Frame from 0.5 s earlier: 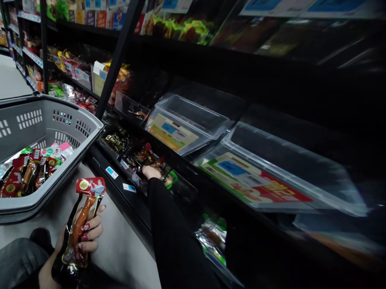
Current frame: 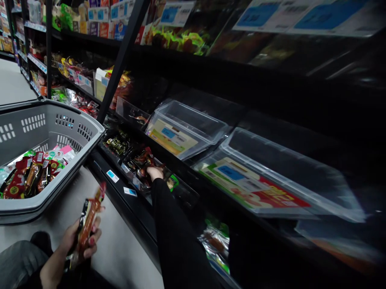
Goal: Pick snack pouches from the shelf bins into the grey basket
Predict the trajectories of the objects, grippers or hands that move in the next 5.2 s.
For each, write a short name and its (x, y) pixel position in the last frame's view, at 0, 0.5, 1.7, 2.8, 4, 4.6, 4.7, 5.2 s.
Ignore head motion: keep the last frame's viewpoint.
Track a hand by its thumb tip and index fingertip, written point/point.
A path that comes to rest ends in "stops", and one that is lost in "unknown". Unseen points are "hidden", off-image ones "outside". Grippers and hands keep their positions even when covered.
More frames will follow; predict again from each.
red-topped black and gold snack pouch: (86, 229) (94, 230) (100, 231) (102, 230) hidden hidden hidden hidden
red-topped black and gold snack pouch: hidden (156, 189) (122, 225) (109, 229) (103, 224) (99, 239) (100, 237) (102, 236)
left hand: (92, 220)/(102, 204) (94, 218)/(101, 201) (105, 223)/(97, 208) (108, 230)/(106, 214) (104, 227)/(102, 208) (101, 219)/(107, 212) (102, 219)/(107, 211) (102, 217)/(93, 201)

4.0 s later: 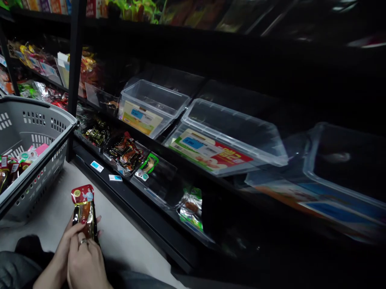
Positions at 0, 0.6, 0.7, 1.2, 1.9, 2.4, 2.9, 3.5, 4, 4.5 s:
red-topped black and gold snack pouch: hidden hidden hidden hidden (77, 219) (81, 215) hidden hidden (84, 225) (82, 223)
red-topped black and gold snack pouch: (84, 215) (81, 230) (82, 229) (83, 227) hidden hidden hidden hidden hidden hidden
red-topped black and gold snack pouch: hidden hidden hidden (128, 150) (83, 227) (98, 227) (91, 229) (92, 232) (104, 228) (95, 229)
left hand: (84, 218)/(84, 201) (81, 212)/(90, 204) (81, 211)/(89, 203) (81, 209)/(74, 196) (82, 215)/(85, 209) (85, 215)/(87, 205) (87, 218)/(91, 217) (83, 214)/(89, 213) (86, 217)/(88, 207) (88, 220)/(88, 210)
right hand: (73, 251)/(69, 235) (117, 157)/(120, 154) (120, 156)/(123, 154) (129, 153)/(132, 152) (90, 241)/(86, 217) (102, 228)/(107, 234) (99, 232)/(94, 229) (98, 223)/(103, 234) (109, 220)/(93, 221) (95, 226)/(94, 235)

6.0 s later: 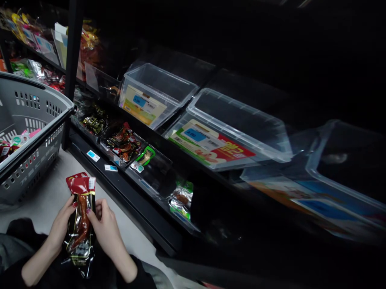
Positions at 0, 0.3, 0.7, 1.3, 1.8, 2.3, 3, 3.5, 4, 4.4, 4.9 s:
red-topped black and gold snack pouch: hidden (77, 210) hidden hidden hidden hidden hidden hidden hidden hidden (82, 224)
red-topped black and gold snack pouch: (81, 221) (100, 205) (81, 219) (74, 208) (77, 212) (77, 206) (80, 212) (83, 217) hidden hidden hidden
red-topped black and gold snack pouch: hidden hidden hidden hidden hidden hidden (84, 216) (109, 209) (86, 221) (89, 228) (113, 219)
left hand: (76, 201)/(79, 191) (79, 204)/(84, 195) (85, 210)/(89, 205) (73, 196)/(75, 190) (80, 208)/(80, 195) (77, 198)/(61, 179) (80, 202)/(62, 180) (80, 206)/(76, 187) (84, 208)/(83, 194) (87, 213)/(88, 198) (90, 217)/(89, 204)
right hand: (90, 211)/(92, 209) (96, 214)/(93, 221) (84, 230)/(78, 213) (81, 200)/(80, 192) (112, 156)/(108, 159) unknown

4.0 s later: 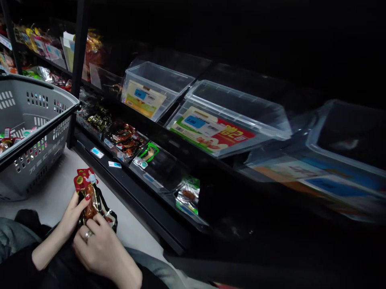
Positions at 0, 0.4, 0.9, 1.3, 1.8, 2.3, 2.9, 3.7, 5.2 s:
red-topped black and gold snack pouch: hidden hidden (88, 208) (92, 205) (86, 205) (85, 206) hidden hidden (79, 208)
red-topped black and gold snack pouch: (92, 206) (94, 213) (118, 202) (121, 194) (101, 205) (100, 208) (100, 210) (97, 202) (98, 208)
left hand: (90, 194)/(88, 183) (93, 198)/(93, 187) (96, 201)/(94, 190) (93, 202)/(96, 194) (94, 199)/(94, 197) (93, 198)/(92, 197) (99, 206)/(96, 198) (99, 205)/(93, 188) (88, 200)/(90, 189)
right hand: (77, 241)/(82, 241) (102, 208)/(104, 210) (123, 193)/(124, 194) (119, 207)/(115, 204) (106, 212)/(99, 204) (106, 206)/(104, 206) (104, 204)/(99, 205) (102, 208)/(101, 205) (116, 200)/(120, 197)

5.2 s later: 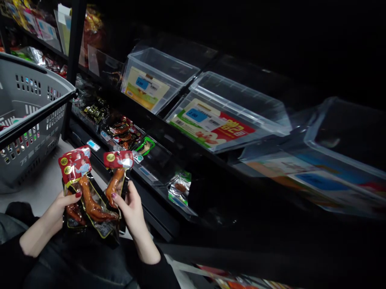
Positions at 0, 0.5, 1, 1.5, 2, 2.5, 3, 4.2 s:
red-topped black and gold snack pouch: (74, 201) (76, 200) (79, 196) (79, 196) (77, 195) (79, 197) (78, 195) (82, 192)
red-topped black and gold snack pouch: (93, 201) (99, 205) (114, 194) (134, 196) (132, 195) (141, 186) (96, 202) (95, 204)
left hand: (83, 193)/(85, 181) (88, 193)/(89, 184) (87, 192)/(87, 186) (87, 192)/(87, 188) (86, 192)/(87, 190) (88, 193)/(89, 186) (87, 200)/(88, 186) (88, 188)/(95, 192)
right hand: (112, 192)/(116, 189) (107, 193)/(104, 200) (115, 193)/(115, 198) (128, 200)/(126, 207) (135, 185)/(134, 188) (150, 186)/(148, 197) (106, 197)/(101, 205) (100, 198)/(100, 196)

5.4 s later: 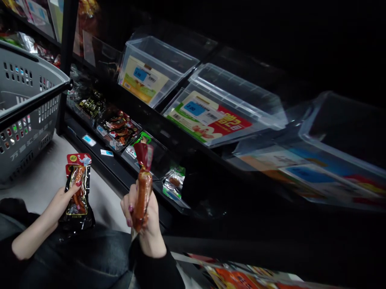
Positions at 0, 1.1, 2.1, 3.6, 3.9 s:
red-topped black and gold snack pouch: (143, 193) (101, 192) hidden (143, 195) (137, 190)
left hand: (83, 182)/(85, 189) (72, 189)/(76, 178) (80, 192)/(83, 188) (86, 188)/(57, 166) unknown
right hand: (138, 188)/(135, 185) (106, 189)/(107, 189) (94, 195)/(90, 196) (136, 181)/(130, 190) (134, 178)/(131, 181)

